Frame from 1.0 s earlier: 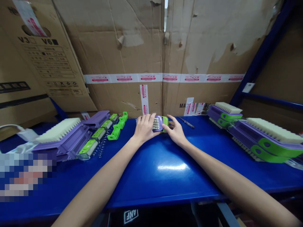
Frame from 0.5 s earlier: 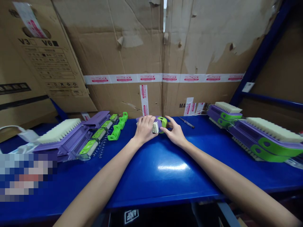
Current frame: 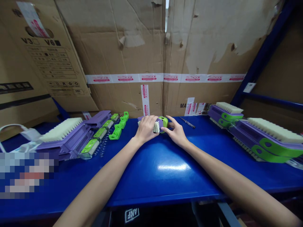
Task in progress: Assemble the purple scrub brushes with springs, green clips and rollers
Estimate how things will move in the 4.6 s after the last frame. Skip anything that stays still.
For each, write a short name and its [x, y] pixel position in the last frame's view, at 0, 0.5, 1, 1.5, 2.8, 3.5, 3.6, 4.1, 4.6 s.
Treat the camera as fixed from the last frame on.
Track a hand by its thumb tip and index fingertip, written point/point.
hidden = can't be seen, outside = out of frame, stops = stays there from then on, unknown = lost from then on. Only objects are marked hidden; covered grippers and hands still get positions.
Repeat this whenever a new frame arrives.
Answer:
purple scrub brush with green end: [156, 125] [156, 125] [155, 124] [157, 125] [163, 123] stops
flat green clip plate: [89, 146] [89, 146] [89, 146] [89, 146] [89, 146] [89, 146] [89, 146] [93, 143] [96, 141]
left hand: [157, 130]/[159, 117] [158, 129]/[160, 119] [158, 129]/[156, 118] [158, 130]/[159, 116] [154, 129]/[154, 118] [155, 126]/[154, 117] [154, 123]/[153, 116] [113, 123]/[109, 127] [97, 140]/[91, 145]

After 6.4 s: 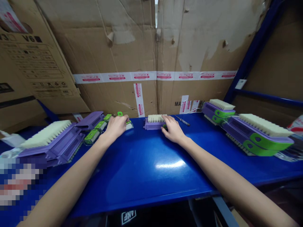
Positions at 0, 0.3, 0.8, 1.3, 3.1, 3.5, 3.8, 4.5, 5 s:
flat green clip plate: [128, 122] [138, 127] [137, 135] stops
pair of metal coil springs: [94, 151] [94, 151] [94, 151] [94, 151] [91, 152] [99, 144] [100, 139] [150, 115] [149, 121]
single metal coil spring: hidden hidden hidden hidden [79, 129] [78, 128] [72, 125] [137, 108] [132, 117]
left hand: [124, 122]/[127, 121] [132, 128]/[136, 129] [124, 138]/[120, 140] [101, 150]/[88, 158] [76, 124]/[74, 124] [71, 121]/[66, 123] [60, 119]/[55, 120] [135, 103]/[131, 105] [128, 110]/[124, 122]
right hand: [163, 127]/[161, 116] [163, 127]/[161, 116] [162, 127]/[161, 116] [162, 128]/[161, 117] [162, 128]/[161, 116] [162, 128]/[161, 117] [162, 128]/[161, 117] [149, 132]/[148, 121] [161, 130]/[155, 120]

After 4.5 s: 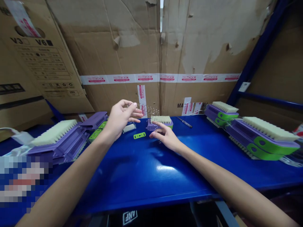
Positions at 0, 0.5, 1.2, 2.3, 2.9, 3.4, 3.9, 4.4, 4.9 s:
pair of metal coil springs: [154, 116] [153, 121] [153, 129] [156, 129] [159, 124] [168, 136] [163, 133] [163, 137] [163, 136]
single metal coil spring: [141, 108] [136, 117] [138, 119] [142, 127] [144, 125] [152, 130] [152, 132] stops
left hand: [139, 104]/[135, 106] [132, 111]/[128, 122] [131, 113]/[130, 114] [137, 117]/[127, 122] [138, 121]/[132, 117] [157, 135]/[153, 131] [157, 135]/[155, 136] [155, 136]/[155, 134] [155, 134]/[155, 137]
right hand: [152, 133]/[151, 122] [164, 131]/[158, 121] [156, 136]/[153, 134] [164, 129]/[157, 131] [165, 125]/[160, 126] [165, 134]/[155, 125] [160, 132]/[154, 125] [159, 137]/[152, 128] [160, 135]/[153, 128]

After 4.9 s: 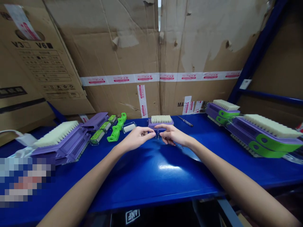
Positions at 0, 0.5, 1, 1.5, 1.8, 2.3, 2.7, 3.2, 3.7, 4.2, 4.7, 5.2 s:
pair of metal coil springs: [163, 136] [164, 136] [164, 143] [171, 142] [166, 137] [172, 139] [173, 139] [170, 135] [174, 140] [175, 141] [167, 125] [170, 124]
single metal coil spring: [152, 134] [153, 134] [152, 139] [151, 137] [152, 134] [140, 143] [137, 129] [94, 138] [88, 163] [88, 161] stops
left hand: [156, 134]/[156, 137] [156, 135]/[154, 140] [157, 139]/[155, 143] [154, 136]/[152, 139] [154, 134]/[154, 136] [151, 136]/[152, 141] [145, 131]/[141, 133] [103, 139]/[96, 139] [102, 146]/[97, 144] [132, 132]/[129, 128] [163, 123]/[161, 125] [161, 124]/[161, 126]
right hand: [160, 135]/[153, 128] [160, 134]/[155, 125] [162, 143]/[152, 131] [161, 139]/[151, 126] [160, 136]/[155, 122] [163, 137]/[155, 122] [165, 135]/[156, 123] [166, 136]/[157, 125] [164, 137]/[158, 125] [163, 131]/[161, 122] [169, 124]/[164, 120] [160, 126]/[159, 123]

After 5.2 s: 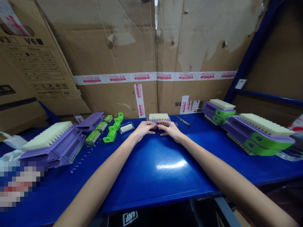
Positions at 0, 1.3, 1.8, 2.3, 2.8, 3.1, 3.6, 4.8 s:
flat green clip plate: hidden [146, 131] [152, 126] [152, 125] [152, 127] [151, 127] [151, 128] [151, 125]
left hand: [159, 124]/[158, 126] [144, 135]/[148, 127] [155, 132]/[154, 120] [157, 128]/[155, 121] [157, 130]/[154, 120] [156, 128]/[153, 124] [159, 128]/[155, 128] [153, 128]/[153, 120]

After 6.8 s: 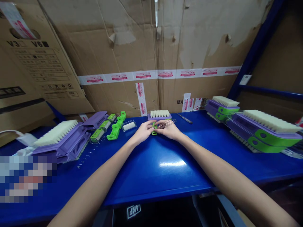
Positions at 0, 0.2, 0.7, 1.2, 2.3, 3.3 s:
pair of metal coil springs: [165, 124] [164, 124] [165, 126] [166, 126] [160, 127] [161, 127]

